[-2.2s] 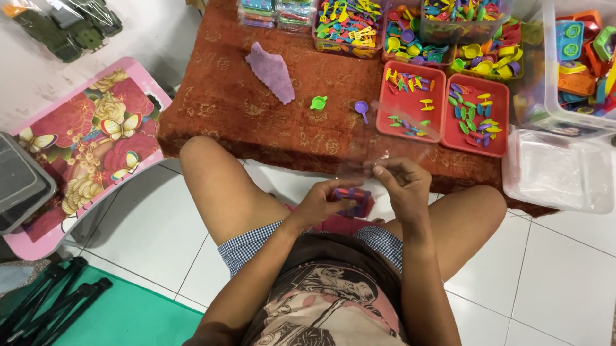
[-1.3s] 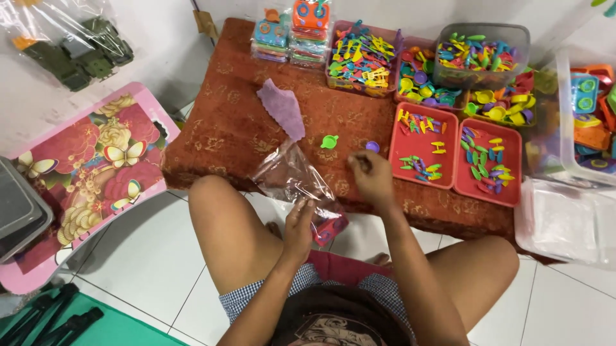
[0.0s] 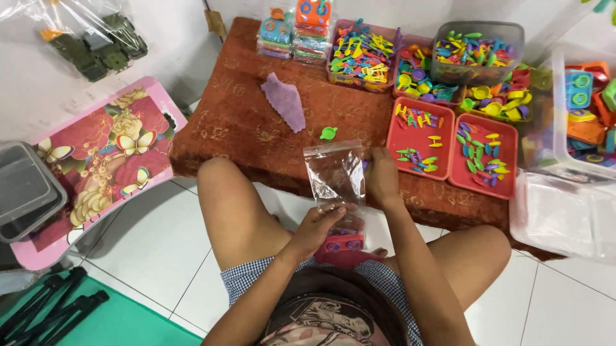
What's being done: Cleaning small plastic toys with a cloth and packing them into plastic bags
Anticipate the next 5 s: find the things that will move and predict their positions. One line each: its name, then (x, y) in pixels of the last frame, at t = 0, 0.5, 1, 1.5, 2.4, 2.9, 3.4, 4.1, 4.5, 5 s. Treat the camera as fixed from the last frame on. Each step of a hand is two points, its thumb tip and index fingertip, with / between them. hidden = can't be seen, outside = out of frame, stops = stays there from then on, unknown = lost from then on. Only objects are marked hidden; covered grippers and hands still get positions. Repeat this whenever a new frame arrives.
clear plastic bag with red toy stove: (338, 195) (355, 215) (355, 220) (357, 225) (372, 219) (360, 210) (353, 198) (351, 197) (351, 194) (350, 191)
purple toy frying pan: (365, 164) (377, 161) (379, 174) (370, 203) (378, 216) (358, 226) (350, 220) (348, 214) (349, 211) (348, 206)
left hand: (347, 211)/(358, 208) (361, 233)/(374, 232) (358, 235)/(370, 236) (362, 238)/(372, 228) (359, 255)/(369, 236) (358, 249)/(364, 231) (349, 230)/(356, 218) (342, 215)/(354, 220) (338, 208)/(352, 221) (342, 209)/(351, 217)
right hand: (371, 165)/(369, 160) (386, 172)/(381, 159) (376, 185)/(380, 174) (374, 197)/(377, 191) (382, 201)/(380, 193) (367, 226)/(372, 207) (369, 227)/(370, 224) (360, 232)/(363, 227) (365, 229)/(365, 223) (364, 223)/(365, 220)

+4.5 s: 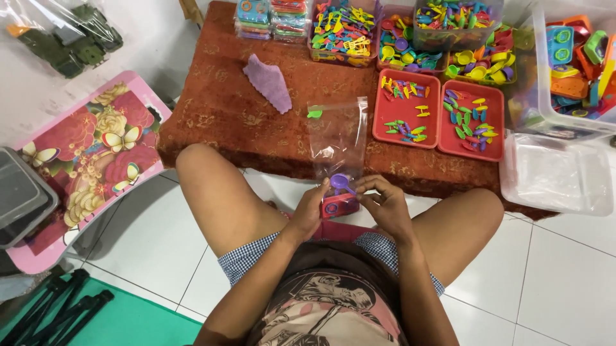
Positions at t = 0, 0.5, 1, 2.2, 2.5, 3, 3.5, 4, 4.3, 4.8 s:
clear plastic bag with red toy stove: (339, 163) (337, 160) (331, 150) (289, 139) (294, 146) (352, 156) (372, 165) (362, 182) (359, 177) (359, 182)
purple toy frying pan: (339, 182) (338, 176) (338, 171) (305, 161) (307, 157) (354, 187) (356, 193) (360, 199) (354, 194) (359, 197)
green toy pot: (315, 113) (315, 113) (315, 113) (303, 109) (315, 128) (364, 113) (383, 144) (389, 149) (384, 152) (381, 154)
left hand: (326, 177)/(342, 189) (330, 178)/(341, 186) (327, 169)/(339, 168) (287, 156)/(294, 145) (289, 151)/(298, 138) (334, 174)/(348, 164) (365, 167)/(370, 162) (359, 170)/(358, 165) (357, 167)/(357, 163) (358, 166)/(360, 158)
right hand: (356, 197)/(356, 192) (354, 191)/(355, 188) (356, 184)/(359, 173) (303, 112)/(306, 105) (317, 116)/(324, 123) (369, 112)/(369, 108) (390, 149)/(393, 143) (393, 159)/(399, 152) (373, 172)/(390, 153) (380, 162)/(386, 158)

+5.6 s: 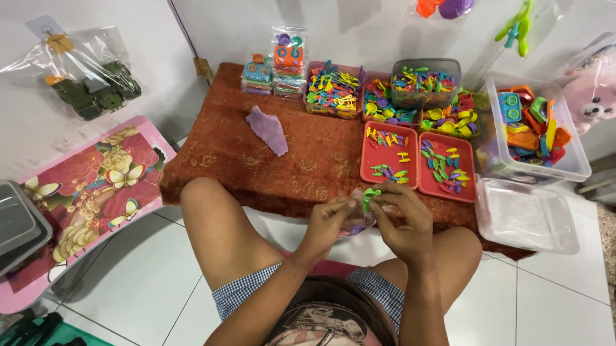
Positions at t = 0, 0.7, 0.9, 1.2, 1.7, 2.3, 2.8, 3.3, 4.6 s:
clear plastic bag with red toy stove: (357, 213) (354, 213) (355, 214) (358, 216) (358, 215) (360, 209) (359, 202) (359, 204) (342, 186)
purple toy frying pan: (356, 229) (352, 222) (352, 221) (361, 230) (358, 235) (362, 232) (360, 224) (360, 225) (355, 207)
green toy pot: (369, 197) (365, 202) (367, 206) (370, 207) (361, 212) (359, 209) (347, 219) (345, 220) (336, 206)
left hand: (356, 203)/(358, 198) (352, 204)/(359, 198) (353, 203)/(360, 198) (361, 226)/(358, 193) (355, 234)/(356, 214) (356, 236)/(357, 212) (349, 237)/(351, 221) (350, 234)/(352, 222) (338, 205)/(342, 198)
right hand: (371, 202)/(373, 199) (371, 206)/(370, 198) (372, 203)/(372, 199) (378, 200)/(376, 196) (373, 198)/(370, 192) (362, 203)/(364, 197) (360, 207)/(363, 199) (358, 213)/(361, 208) (353, 215)/(361, 195)

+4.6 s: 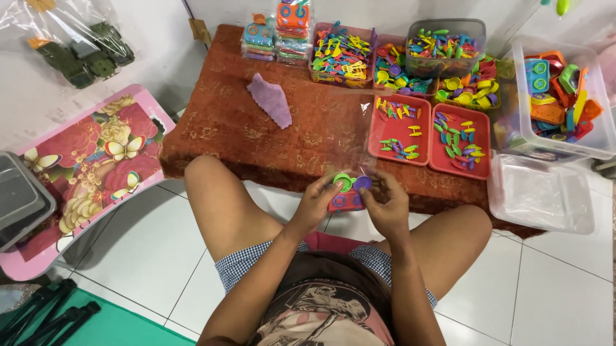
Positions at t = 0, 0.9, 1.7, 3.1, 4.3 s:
clear plastic bag with red toy stove: (349, 161) (359, 174) (355, 174) (383, 155) (376, 5)
purple toy frying pan: (363, 184) (368, 199) (361, 190) (396, 155) (386, 1)
green toy pot: (343, 183) (348, 196) (346, 187) (377, 147) outside
left hand: (345, 182)/(349, 175) (344, 183)/(348, 176) (341, 185)/(341, 173) (365, 165)/(359, 154) (364, 5)/(361, 1)
right hand: (360, 192)/(369, 171) (378, 185)/(387, 178) (367, 189)/(374, 180) (390, 169)/(403, 152) (428, 185)/(435, 174)

